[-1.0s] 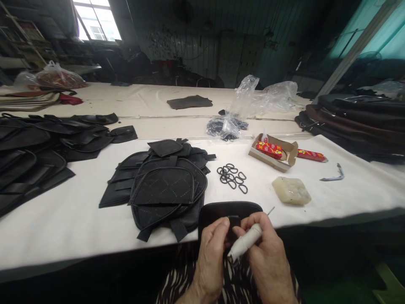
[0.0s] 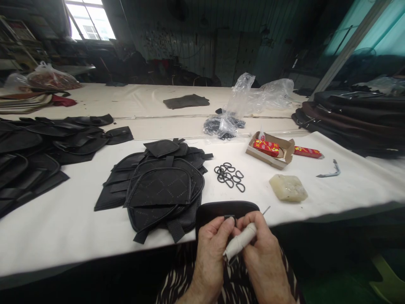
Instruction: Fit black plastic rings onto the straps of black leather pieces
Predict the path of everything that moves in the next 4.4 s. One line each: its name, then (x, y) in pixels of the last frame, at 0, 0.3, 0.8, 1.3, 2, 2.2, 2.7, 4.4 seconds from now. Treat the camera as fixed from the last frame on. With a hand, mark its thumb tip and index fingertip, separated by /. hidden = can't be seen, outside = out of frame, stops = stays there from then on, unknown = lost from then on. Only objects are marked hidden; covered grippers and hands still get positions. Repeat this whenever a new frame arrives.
white-handled awl: (244, 238) (248, 251) (241, 265) (255, 264) (348, 217) (336, 207) (326, 200) (281, 228)
black leather piece with strap: (227, 220) (227, 217) (229, 216) (230, 216) (232, 202) (232, 202) (233, 202) (233, 206)
black plastic D-ring: hidden hidden hidden (234, 233) (233, 217) stops
left hand: (233, 218)/(236, 237) (231, 214)/(235, 228) (232, 214)/(231, 227) (235, 214)/(237, 225) (235, 204)/(238, 203) (237, 206)/(238, 206) (235, 206)/(240, 207) (234, 205)/(240, 213)
right hand: (237, 226)/(241, 232) (242, 233)/(241, 233) (239, 240)/(235, 233) (241, 244)/(247, 251) (322, 198)/(319, 210) (316, 191)/(315, 202) (309, 185)/(308, 196) (261, 213)/(258, 222)

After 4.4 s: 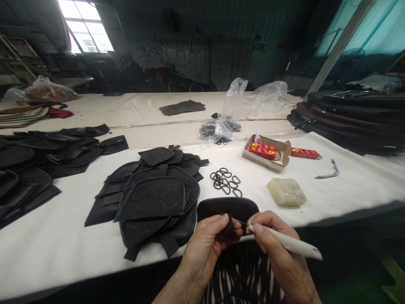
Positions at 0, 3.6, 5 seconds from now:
white-handled awl: (278, 239) (297, 256) (245, 193)
black leather piece with strap: (154, 198) (148, 204) (221, 250)
left hand: (229, 215)/(236, 223) (164, 176)/(160, 179) (219, 206)/(223, 211)
right hand: (257, 223)/(255, 233) (269, 235)/(265, 242) (246, 198)/(240, 192)

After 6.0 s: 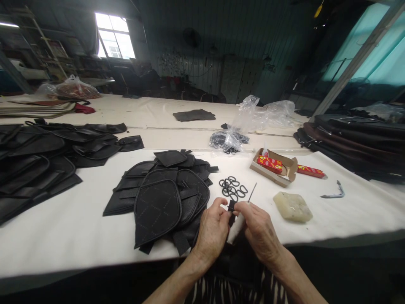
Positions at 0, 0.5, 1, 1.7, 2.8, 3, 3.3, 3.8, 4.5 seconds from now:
white-handled awl: (242, 217) (250, 220) (253, 212) (236, 285) (251, 263) (250, 263) (250, 265) (251, 270) (302, 283)
black leather piece with strap: (230, 252) (232, 253) (235, 246) (231, 233) (230, 243) stops
left hand: (229, 213)/(233, 207) (231, 215)/(234, 212) (228, 217)/(226, 209) (230, 226)/(233, 230) (240, 246)/(242, 263) (238, 245)/(239, 263) (238, 244)/(239, 266) (236, 242)/(241, 260) (234, 240)/(244, 248)
right hand: (244, 216)/(233, 217) (239, 213)/(243, 211) (237, 207)/(246, 207) (235, 261)/(224, 272) (242, 249)/(244, 254) (241, 249)/(244, 257) (240, 249)/(243, 258) (240, 252)/(243, 260) (274, 259)/(268, 264)

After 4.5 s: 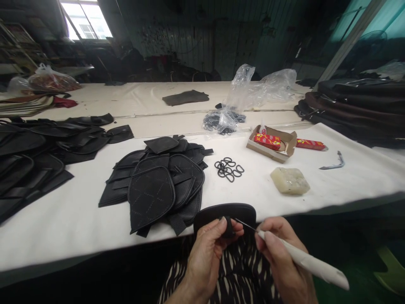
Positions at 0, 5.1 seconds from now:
left hand: (226, 219)/(237, 225) (169, 210)/(164, 187)

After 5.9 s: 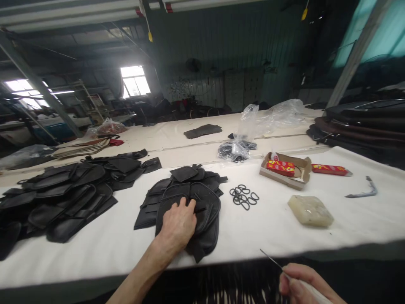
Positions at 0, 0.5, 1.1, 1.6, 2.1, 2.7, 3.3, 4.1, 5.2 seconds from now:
white-handled awl: hidden (269, 224) (249, 200) (249, 200) (248, 203) (249, 204) (285, 211) (267, 226) (259, 244)
black leather piece with strap: (175, 205) (177, 206) (237, 247) (244, 258) (244, 259) (243, 260) (243, 262) (244, 264) (243, 266)
black plastic D-ring: hidden hidden hidden hidden hidden hidden (268, 205) (255, 211) (245, 226)
left hand: (191, 213)/(194, 205) (169, 209)/(177, 204) (229, 225)/(235, 231) (238, 231)/(247, 237) (241, 231)/(247, 242) (241, 233)/(249, 241) (241, 228)/(245, 236) (243, 228)/(249, 238) (242, 228)/(248, 235)

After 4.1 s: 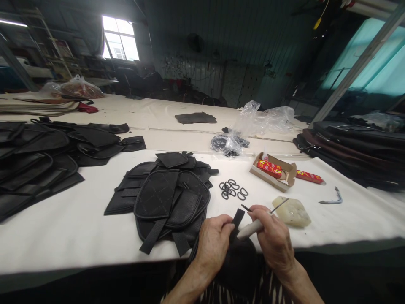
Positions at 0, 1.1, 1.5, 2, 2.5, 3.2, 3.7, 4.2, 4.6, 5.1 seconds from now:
white-handled awl: (257, 225) (250, 243) (250, 245) (251, 237) (251, 250) (251, 276) (253, 278) (248, 268) (250, 266) (243, 268)
black leather piece with strap: (230, 262) (232, 265) (232, 266) (231, 262) (225, 229) (229, 234) (228, 238) (220, 237) (222, 241) (225, 238)
black plastic D-ring: (247, 209) (237, 223) (237, 226) (235, 224) (230, 226) hidden hidden hidden hidden hidden
left hand: (232, 225)/(236, 235) (231, 225)/(236, 232) (231, 226)/(238, 228) (230, 227)/(236, 224) (221, 221)/(236, 239) (234, 244)/(233, 241) (234, 249)/(237, 242) (221, 237)/(225, 240) (230, 237)/(231, 256) (226, 235)/(230, 248)
right hand: (260, 221)/(247, 219) (251, 236)/(238, 237) (246, 233)/(240, 232) (241, 223)/(249, 229) (243, 231)/(244, 238) (238, 254)/(243, 263) (241, 254)/(243, 265) (233, 252)/(241, 258) (236, 251)/(244, 259) (233, 248)/(238, 260)

